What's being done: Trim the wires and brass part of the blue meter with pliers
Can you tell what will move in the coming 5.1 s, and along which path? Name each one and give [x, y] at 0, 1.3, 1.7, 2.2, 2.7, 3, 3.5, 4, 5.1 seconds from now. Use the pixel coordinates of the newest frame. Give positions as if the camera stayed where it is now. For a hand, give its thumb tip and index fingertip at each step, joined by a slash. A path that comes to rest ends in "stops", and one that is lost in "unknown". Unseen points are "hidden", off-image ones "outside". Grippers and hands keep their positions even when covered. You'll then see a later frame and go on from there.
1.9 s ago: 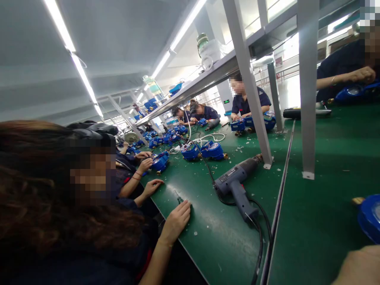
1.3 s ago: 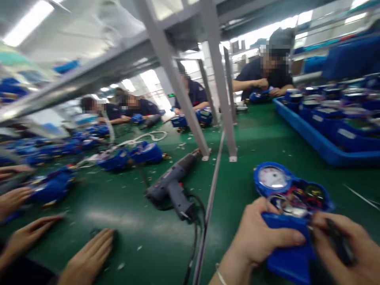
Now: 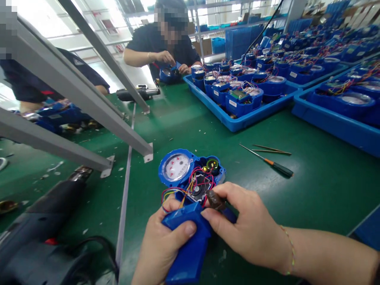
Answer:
blue-handled cutting pliers: [220, 205] [217, 210] [216, 217] [213, 211] [215, 214] [214, 213] [213, 213] [216, 212] [218, 213]
blue plastic meter cover: [189, 240] [189, 244] [183, 247] [182, 249] [183, 249] [184, 246] [185, 245] [188, 240] [185, 238]
left hand: [197, 223]/[180, 216] [200, 224]/[184, 222] [191, 227]/[181, 218] [188, 230]/[180, 217] [191, 234]/[180, 230] [192, 229]/[180, 228] [190, 229]/[179, 223] [188, 234]/[181, 215] [176, 210]/[186, 206]
right hand: [208, 213]/[208, 207] [211, 207]/[208, 213] [217, 212]/[212, 214] [222, 204]/[210, 199] [228, 211]/[212, 201] [225, 211]/[211, 200] [223, 213]/[206, 200] [228, 214]/[208, 195] [227, 217]/[216, 205]

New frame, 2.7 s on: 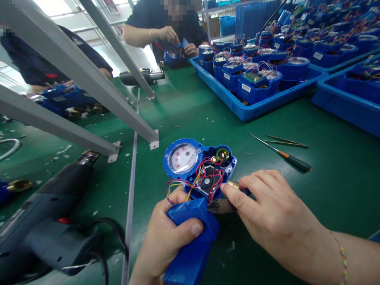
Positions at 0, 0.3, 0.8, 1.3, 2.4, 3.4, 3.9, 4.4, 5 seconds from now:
blue plastic meter cover: [192, 239] [193, 238] [195, 236] [198, 231] [194, 228] [193, 228] [196, 226] stops
left hand: [202, 225]/[188, 219] [203, 221]/[188, 218] [200, 221]/[187, 212] [198, 226]/[188, 204] [183, 199]/[194, 195] [189, 192]/[195, 195] [190, 199]/[189, 196] [189, 203]/[183, 197] [187, 200]/[184, 194]
right hand: [240, 203]/[222, 191] [238, 203]/[221, 191] [234, 204]/[216, 191] [240, 206]/[218, 185] [239, 209]/[227, 196] [241, 202]/[228, 189] [242, 198]/[229, 189] [232, 209]/[227, 211] [234, 212]/[231, 212]

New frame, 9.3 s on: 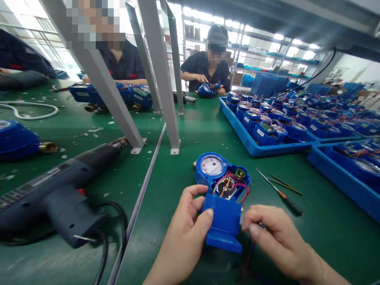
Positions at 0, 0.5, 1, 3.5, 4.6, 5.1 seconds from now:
blue-handled cutting pliers: [251, 253] [267, 243] [283, 232] [245, 211] [246, 217] [245, 221]
left hand: [215, 207]/[205, 192] [205, 201]/[208, 187] [214, 205]/[214, 185] [219, 203]/[196, 184] [219, 219]/[208, 188] unknown

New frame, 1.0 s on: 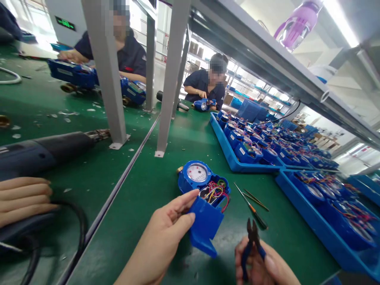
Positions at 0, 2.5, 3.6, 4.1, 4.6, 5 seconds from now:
blue-handled cutting pliers: [254, 241] [224, 220] [224, 225] [223, 230] [221, 224] [239, 214]
left hand: [199, 210]/[199, 193] [204, 208]/[182, 190] [200, 225]/[194, 195] unknown
right hand: [266, 262]/[240, 249] [230, 225]/[229, 201] [234, 225]/[224, 209] [228, 235]/[223, 213] [226, 233]/[220, 208] [233, 226]/[231, 202]

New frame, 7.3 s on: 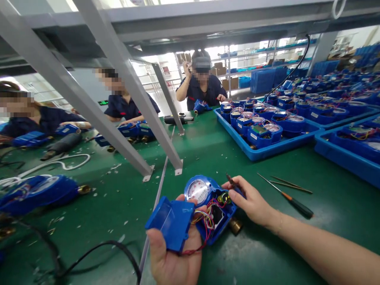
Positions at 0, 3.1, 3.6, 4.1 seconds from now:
blue-handled cutting pliers: [236, 187] [221, 225] [222, 229] [221, 226]
blue water meter with wires: [210, 206] [211, 198] stops
right hand: [227, 191]/[227, 186] [230, 225]/[218, 211] [235, 231]/[220, 215] [230, 228]/[219, 217]

